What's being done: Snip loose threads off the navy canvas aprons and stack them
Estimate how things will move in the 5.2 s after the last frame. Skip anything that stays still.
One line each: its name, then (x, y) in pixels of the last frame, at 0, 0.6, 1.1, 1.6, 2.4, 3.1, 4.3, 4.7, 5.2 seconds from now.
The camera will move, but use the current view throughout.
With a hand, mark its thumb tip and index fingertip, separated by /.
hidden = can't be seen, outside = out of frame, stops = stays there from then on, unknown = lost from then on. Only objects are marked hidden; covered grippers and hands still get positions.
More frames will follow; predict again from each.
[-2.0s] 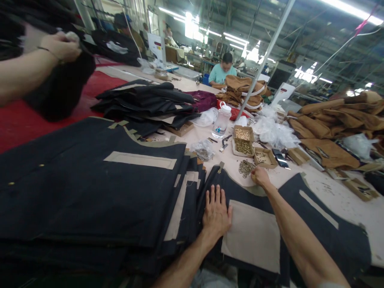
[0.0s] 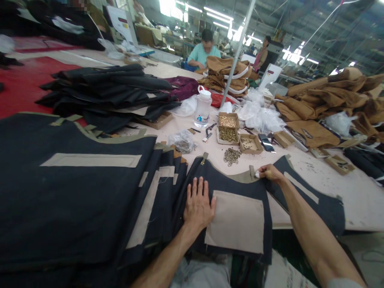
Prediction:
navy canvas apron with beige pocket: (231, 213) (231, 213) (231, 213) (231, 213) (231, 213) (231, 213) (231, 213) (232, 214) (228, 234)
left hand: (215, 197)/(208, 181) (213, 200)/(206, 183) (212, 203)/(203, 185) (212, 201)/(204, 185) (215, 200)/(206, 183) (214, 198)/(207, 182) (214, 198)/(207, 182) (214, 201)/(208, 186) outside/(265, 254)
right hand: (257, 176)/(259, 175) (255, 177)/(260, 174) (237, 166)/(236, 167) (240, 160)/(239, 160) (246, 162)/(246, 164) (255, 177)/(257, 178) (254, 175)/(258, 172) (267, 204)/(268, 205) (287, 263)/(274, 259)

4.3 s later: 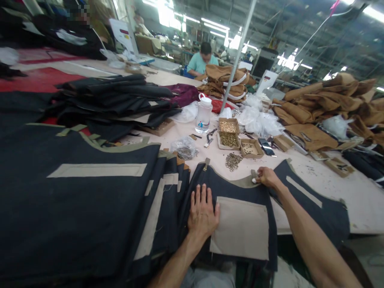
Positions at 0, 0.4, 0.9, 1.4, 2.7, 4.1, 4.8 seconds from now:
navy canvas apron with beige pocket: (235, 220) (237, 220) (237, 240) (273, 244) (231, 222) stops
left hand: (218, 203)/(211, 187) (219, 206)/(212, 191) outside/(276, 260) outside/(270, 279) (216, 204)/(206, 187) unknown
right hand: (257, 179)/(260, 176) (272, 208)/(273, 209) (298, 269)/(285, 265) (293, 239)/(286, 229) (240, 168)/(239, 167) (259, 184)/(258, 186) (256, 184)/(261, 183)

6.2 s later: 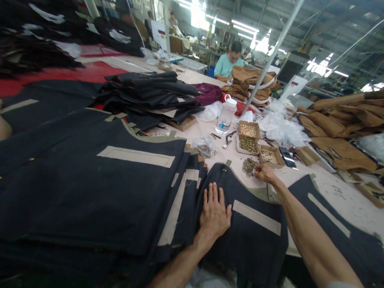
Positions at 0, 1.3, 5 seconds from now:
navy canvas apron with beige pocket: (333, 230) (333, 230) (305, 214)
left hand: (232, 206)/(222, 188) (232, 205)/(224, 187) (230, 193)/(227, 188)
right hand: (257, 174)/(258, 174) (273, 195)/(274, 196) (348, 224)/(356, 227)

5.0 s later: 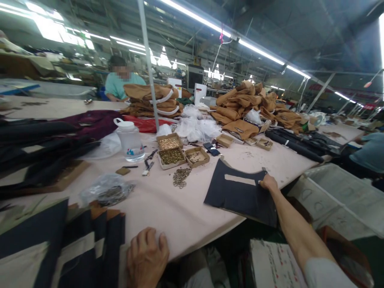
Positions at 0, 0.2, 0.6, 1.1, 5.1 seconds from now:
navy canvas apron with beige pocket: (241, 192) (240, 192) (241, 195) (243, 210) (197, 237)
left hand: (162, 235)/(158, 231) (162, 234)/(158, 230) (162, 235)/(158, 232) (189, 219)/(193, 209) (181, 235)/(169, 221)

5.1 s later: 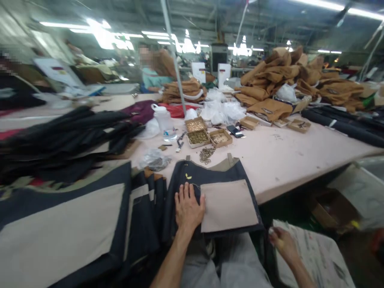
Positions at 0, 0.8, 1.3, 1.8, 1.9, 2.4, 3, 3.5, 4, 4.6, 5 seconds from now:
right hand: (268, 218)/(267, 219) (223, 157)/(221, 156) (213, 155)/(211, 155) (214, 156)/(214, 158) (214, 157)/(214, 159) (212, 158)/(213, 159) (228, 158)/(230, 159) (232, 164)/(234, 164) (233, 162)/(235, 162) (232, 162)/(235, 159) (230, 164)/(234, 159)

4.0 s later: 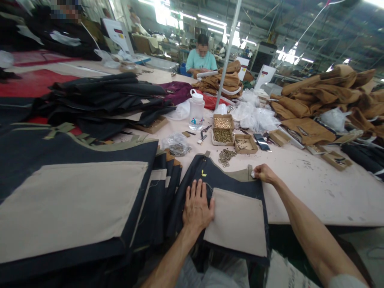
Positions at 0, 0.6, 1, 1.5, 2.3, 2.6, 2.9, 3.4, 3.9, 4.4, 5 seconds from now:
right hand: (255, 176)/(257, 177) (252, 175)/(257, 172) (251, 177)/(257, 173) (266, 170)/(268, 170) (260, 160)/(258, 159) (247, 154)/(247, 154) (247, 154)/(248, 153) (248, 156)/(248, 155) (251, 174)/(251, 176) stops

